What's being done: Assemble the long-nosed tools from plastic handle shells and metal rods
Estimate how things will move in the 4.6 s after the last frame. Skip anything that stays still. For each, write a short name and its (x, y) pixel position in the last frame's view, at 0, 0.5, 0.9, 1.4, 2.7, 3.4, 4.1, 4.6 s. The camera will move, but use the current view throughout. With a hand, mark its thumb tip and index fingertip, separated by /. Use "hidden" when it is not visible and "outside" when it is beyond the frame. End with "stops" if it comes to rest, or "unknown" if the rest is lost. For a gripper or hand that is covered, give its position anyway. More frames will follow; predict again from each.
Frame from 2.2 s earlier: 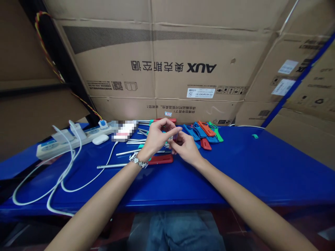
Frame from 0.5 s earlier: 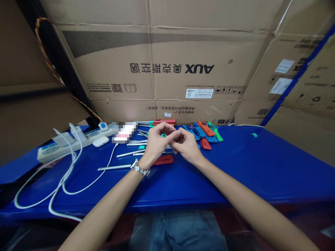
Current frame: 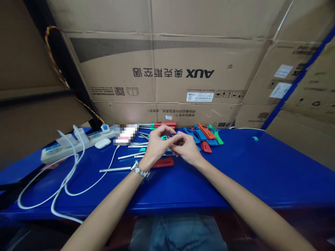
red long-nosed lighter: (159, 163) (159, 163) (159, 163) (164, 160) (164, 163) (176, 159) (177, 131) (170, 128)
small clear-handled screwdriver: hidden hidden hidden hidden (174, 147) (196, 159) stops
left hand: (181, 135)/(176, 133) (179, 136)/(181, 131) (177, 136)/(181, 135) (178, 136)/(177, 135) (171, 167)/(170, 162) (179, 164)/(176, 158) (177, 135)/(180, 127) (164, 133)/(167, 132)
right hand: (165, 145)/(172, 143) (169, 145)/(173, 145) (171, 143)/(168, 142) (165, 145)/(167, 144) (172, 139)/(175, 138) (188, 149)/(190, 150) (180, 130)/(182, 135) (173, 129)/(177, 131)

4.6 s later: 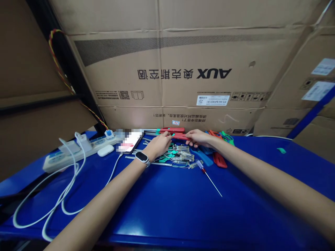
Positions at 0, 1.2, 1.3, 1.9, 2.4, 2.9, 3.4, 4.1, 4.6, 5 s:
blue handle shell half: hidden hidden hidden hidden hidden hidden (201, 140) (170, 176) (167, 183) (167, 183)
blue handle shell half: hidden hidden hidden hidden hidden hidden (205, 139) (169, 177) (173, 176) (168, 172)
left hand: (171, 141)/(174, 139) (167, 159)/(167, 157) (167, 163)/(167, 160) (165, 165)/(166, 164) (187, 154)/(187, 155) (191, 141)/(195, 142) (196, 141)/(198, 138) (165, 181)/(164, 169) (165, 170)/(164, 170) (165, 175)/(166, 160)
right hand: (181, 136)/(185, 139) (182, 161)/(184, 158) (182, 162)/(184, 159) (181, 166)/(181, 168) (205, 150)/(204, 149) (203, 150)/(205, 146) (207, 145)/(207, 140) (176, 182)/(173, 172) (178, 175)/(175, 169) (179, 165)/(176, 160)

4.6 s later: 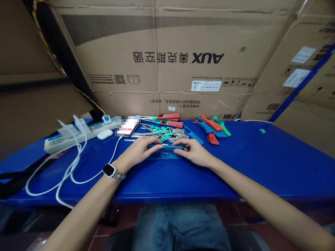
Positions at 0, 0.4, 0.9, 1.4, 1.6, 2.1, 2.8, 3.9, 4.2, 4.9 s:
blue handle shell half: (171, 147) (167, 143) (165, 142) (169, 128) (167, 126) (171, 127) stops
metal rod with igniter mechanism: hidden hidden hidden hidden hidden hidden (159, 133) (153, 143) (153, 144) (148, 150)
left hand: (163, 146)/(162, 147) (163, 150)/(164, 138) (156, 146)/(155, 142) (160, 146)/(159, 145) (156, 135)/(157, 133) (161, 128)/(164, 128) (158, 133)/(159, 134) (151, 144)/(152, 149) (149, 148)/(150, 151) (163, 149)/(164, 150)
right hand: (174, 150)/(172, 146) (175, 141)/(173, 139) (179, 155)/(179, 148) (174, 132)/(175, 130) (174, 131)/(175, 129) (180, 134)/(179, 131) (173, 141)/(175, 135) (163, 156)/(171, 154) (162, 153)/(174, 154) (166, 150)/(166, 155)

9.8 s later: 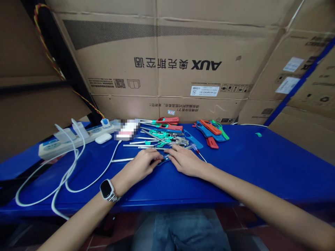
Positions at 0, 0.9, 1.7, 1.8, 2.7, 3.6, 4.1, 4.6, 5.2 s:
left hand: (161, 159)/(164, 161) (161, 166)/(163, 165) (155, 155)/(155, 158) (154, 155)/(154, 158) (154, 157)/(156, 159) (165, 163)/(168, 160) (165, 163)/(169, 159) (164, 163)/(165, 156) (157, 157)/(158, 159)
right hand: (168, 157)/(164, 153) (171, 156)/(168, 154) (172, 156)/(169, 155) (172, 156)/(169, 155) (169, 158)/(168, 159) (178, 157)/(173, 157) (177, 160)/(175, 161) (169, 158)/(171, 161) (167, 156)/(171, 157)

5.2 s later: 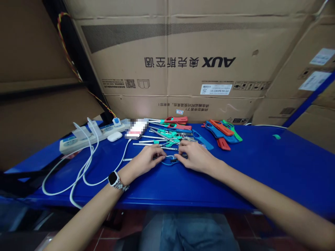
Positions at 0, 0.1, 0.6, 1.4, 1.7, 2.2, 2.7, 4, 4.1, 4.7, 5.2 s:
left hand: (165, 157)/(167, 159) (166, 157)/(167, 159) (163, 156)/(166, 158) (158, 160)/(163, 160) (160, 160)/(164, 160) (156, 158)/(162, 159) (158, 159)/(159, 163) (161, 159)/(162, 162) (161, 159)/(162, 162) (163, 162)/(169, 161) (166, 154)/(170, 152)
right hand: (175, 155)/(179, 157) (172, 155)/(172, 155) (174, 156)/(172, 158) (177, 156)/(173, 158) (177, 156)/(174, 158) (178, 156)/(175, 158) (177, 157)/(175, 158) (178, 156)/(175, 158) (178, 156)/(175, 158) (177, 157)/(176, 159) (175, 157)/(171, 154)

